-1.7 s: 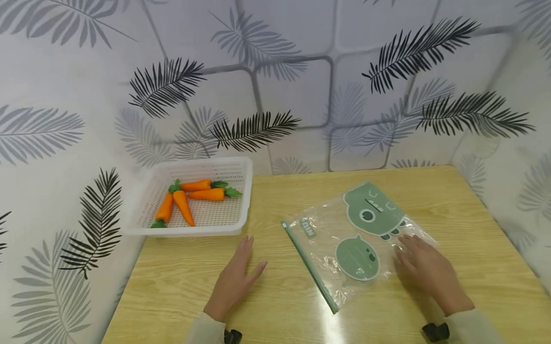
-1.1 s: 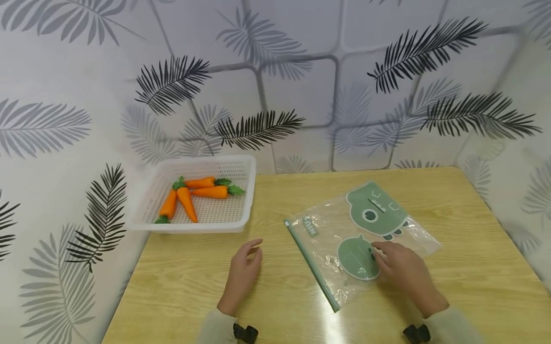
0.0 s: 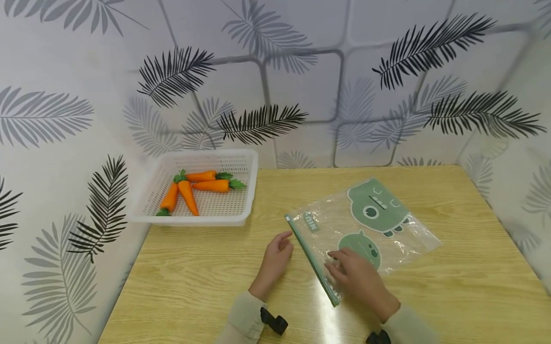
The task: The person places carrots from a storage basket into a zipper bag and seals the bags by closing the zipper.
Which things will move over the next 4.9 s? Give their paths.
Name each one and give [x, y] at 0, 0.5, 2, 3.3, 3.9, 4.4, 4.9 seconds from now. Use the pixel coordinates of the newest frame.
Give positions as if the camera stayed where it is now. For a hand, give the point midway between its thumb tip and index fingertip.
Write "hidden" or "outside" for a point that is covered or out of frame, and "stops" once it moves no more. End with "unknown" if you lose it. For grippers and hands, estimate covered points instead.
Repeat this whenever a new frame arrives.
clear zipper bag with green dinosaur print: [362, 237] [362, 237] [363, 238] [358, 225] [357, 224] [356, 220] [354, 225]
right hand: [325, 253] [314, 257] [324, 255] [342, 235] [362, 222] [349, 226] [359, 221]

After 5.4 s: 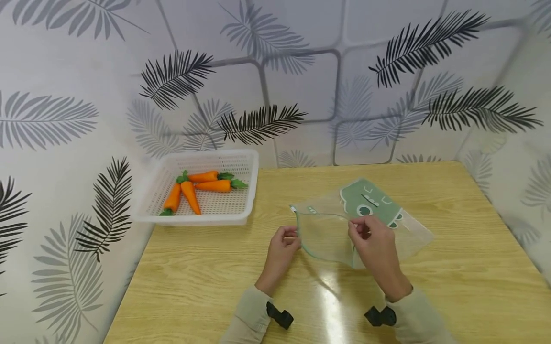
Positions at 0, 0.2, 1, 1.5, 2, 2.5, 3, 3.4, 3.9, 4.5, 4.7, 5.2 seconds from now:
clear zipper bag with green dinosaur print: [351, 218] [351, 218] [356, 212] [362, 210] [362, 211] [362, 211] [363, 214] [366, 217] stops
orange toy carrot with green leaves: [219, 185] [219, 185] [219, 185] [219, 185] [219, 185] [219, 185] [216, 187] [212, 190] [208, 192] [202, 191] [200, 191] [210, 189]
left hand: [299, 229] [296, 227] [221, 194] [227, 180] [235, 173] [239, 190] [238, 189] [236, 190] [234, 192] [227, 193] [225, 194] [228, 186]
right hand: [347, 221] [348, 220] [373, 205] [382, 206] [383, 206] [382, 206] [385, 211] stops

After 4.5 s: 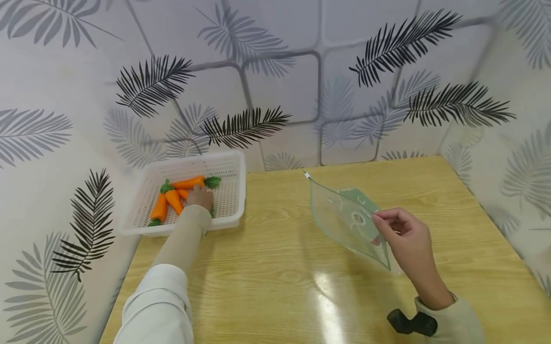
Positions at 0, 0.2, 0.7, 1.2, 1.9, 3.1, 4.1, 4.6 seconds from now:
orange toy carrot with green leaves: [189, 197] [186, 197] [196, 195] [203, 179] [243, 165] [310, 194] [351, 222] [351, 222]
left hand: [215, 198] [213, 199] [215, 190] [212, 174] [239, 163] [305, 193] [312, 195] [302, 193]

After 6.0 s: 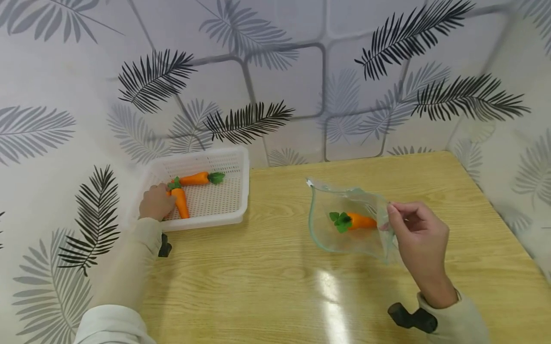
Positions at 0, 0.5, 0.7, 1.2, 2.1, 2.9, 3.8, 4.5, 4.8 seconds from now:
orange toy carrot with green leaves: [164, 202] [166, 199] [166, 200] [166, 202] [169, 202] [160, 190] [193, 166] [233, 182] [257, 202]
left hand: [180, 192] [176, 207] [176, 208] [177, 208] [179, 210] [170, 188] [195, 172] [228, 186] [247, 202]

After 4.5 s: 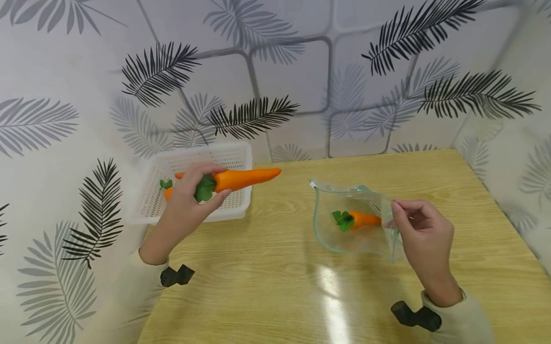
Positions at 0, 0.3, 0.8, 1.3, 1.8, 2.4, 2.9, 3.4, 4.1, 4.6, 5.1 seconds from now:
clear zipper bag with green dinosaur print: [356, 219] [357, 220] [356, 222] [354, 223] [353, 224] [356, 232] [355, 231] [357, 229] [359, 225] [361, 227] [361, 229]
orange toy carrot with green leaves: [238, 179] [263, 199] [302, 236] [316, 244] [326, 244] [357, 242] stops
left hand: [232, 182] [251, 199] [287, 227] [305, 235] [316, 234] [330, 233] [299, 211] [229, 183] [179, 180] [182, 186] [186, 191]

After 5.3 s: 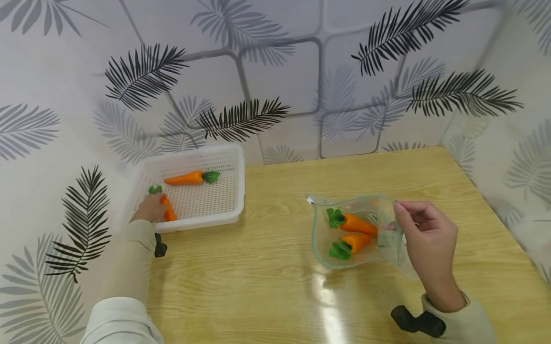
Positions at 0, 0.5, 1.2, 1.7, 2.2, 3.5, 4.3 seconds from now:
orange toy carrot with green leaves: [167, 207] [171, 210] [181, 209] [191, 207] [201, 200] [207, 185] [262, 216]
left hand: [177, 197] [175, 201] [181, 209] [190, 207] [200, 197] [205, 190] [244, 213]

